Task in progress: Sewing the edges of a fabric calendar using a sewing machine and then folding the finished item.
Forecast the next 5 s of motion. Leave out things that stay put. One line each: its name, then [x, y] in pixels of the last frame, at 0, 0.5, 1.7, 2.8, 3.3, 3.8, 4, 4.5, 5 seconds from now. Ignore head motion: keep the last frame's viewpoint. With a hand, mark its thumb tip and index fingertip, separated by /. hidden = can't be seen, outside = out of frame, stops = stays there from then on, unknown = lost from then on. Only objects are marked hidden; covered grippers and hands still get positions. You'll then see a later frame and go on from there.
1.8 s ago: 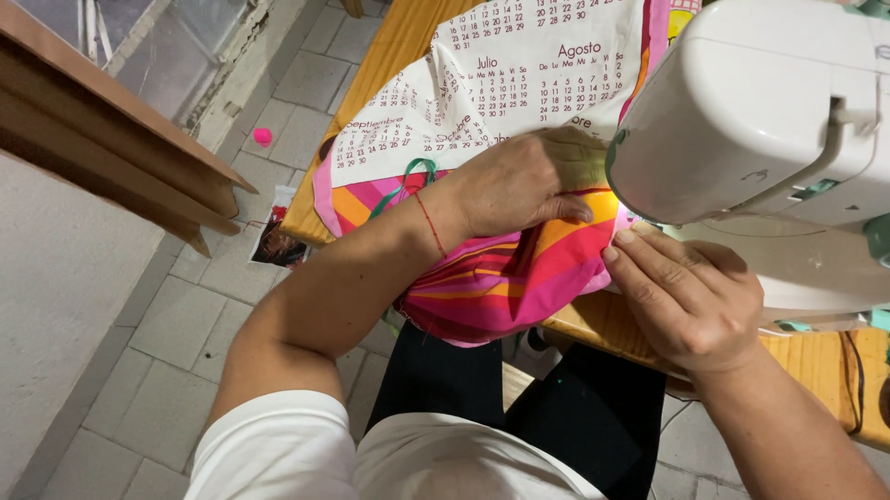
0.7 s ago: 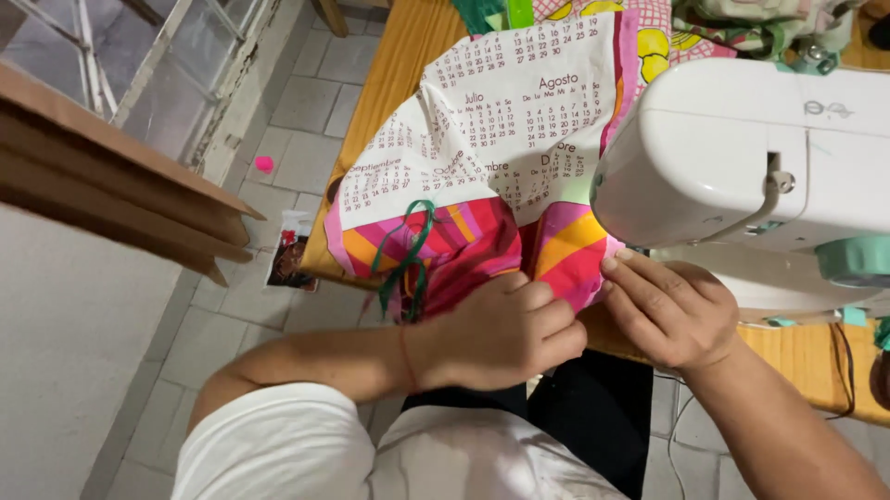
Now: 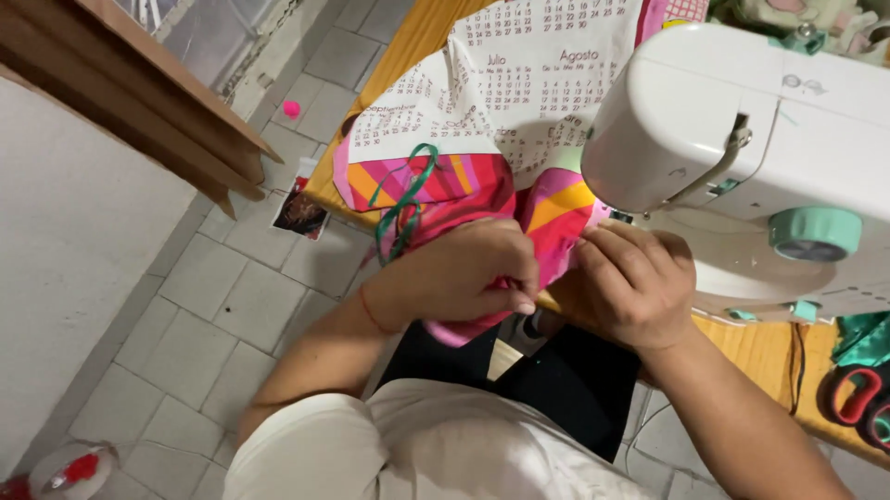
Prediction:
pink and white fabric calendar: [489, 142] [492, 142] [493, 137] [499, 130] [483, 162] [485, 145] [488, 147] [487, 143] [481, 134]
left hand: [548, 298]/[533, 280] [495, 225]/[503, 200] [499, 224]/[503, 201] [498, 221]/[509, 196] [481, 243]/[493, 217] [535, 324]/[524, 306] [544, 326]/[549, 290] [508, 243]/[502, 172] [534, 227]/[556, 201]
right hand: [569, 254]/[573, 250] [572, 267]/[573, 267] [570, 275]/[574, 271] [562, 269]/[576, 264] [562, 310]/[561, 309] [561, 299]/[576, 283] [562, 294]/[569, 285] [552, 291]/[547, 290] [555, 304]/[556, 307]

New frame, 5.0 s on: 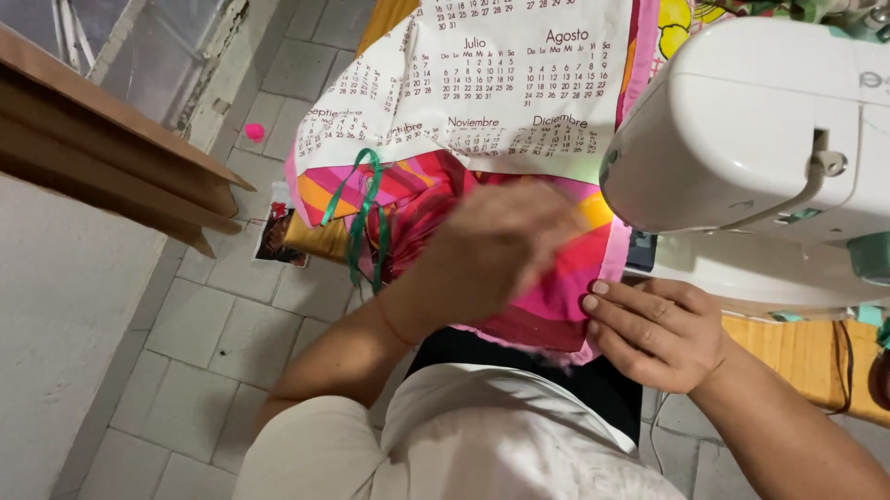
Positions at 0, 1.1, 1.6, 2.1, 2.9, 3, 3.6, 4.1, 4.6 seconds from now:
left hand: [553, 248]/[576, 216] [581, 290]/[618, 234] [563, 278]/[616, 235] [573, 278]/[624, 222] [570, 259]/[618, 219] [572, 254]/[616, 219] [568, 260]/[618, 220] [581, 261]/[615, 218] [577, 265]/[617, 217]
right hand: [590, 330]/[591, 332] [616, 309]/[598, 299] [593, 293]/[590, 290] [602, 290]/[588, 276] [608, 293]/[593, 270] [601, 297]/[596, 268] [605, 298]/[597, 270] [600, 306]/[597, 269] [604, 297]/[598, 267]

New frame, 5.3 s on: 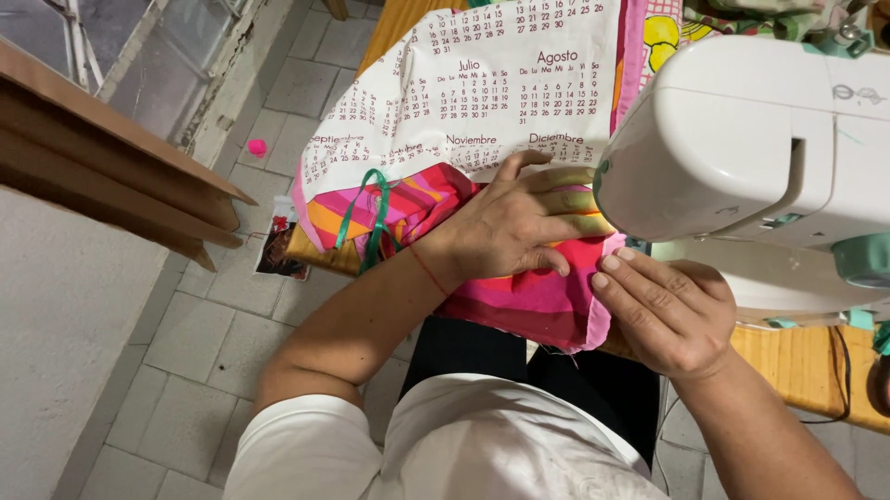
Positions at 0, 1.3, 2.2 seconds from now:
right hand: [593, 312]/[596, 276] [617, 291]/[597, 271] [620, 271]/[602, 258]

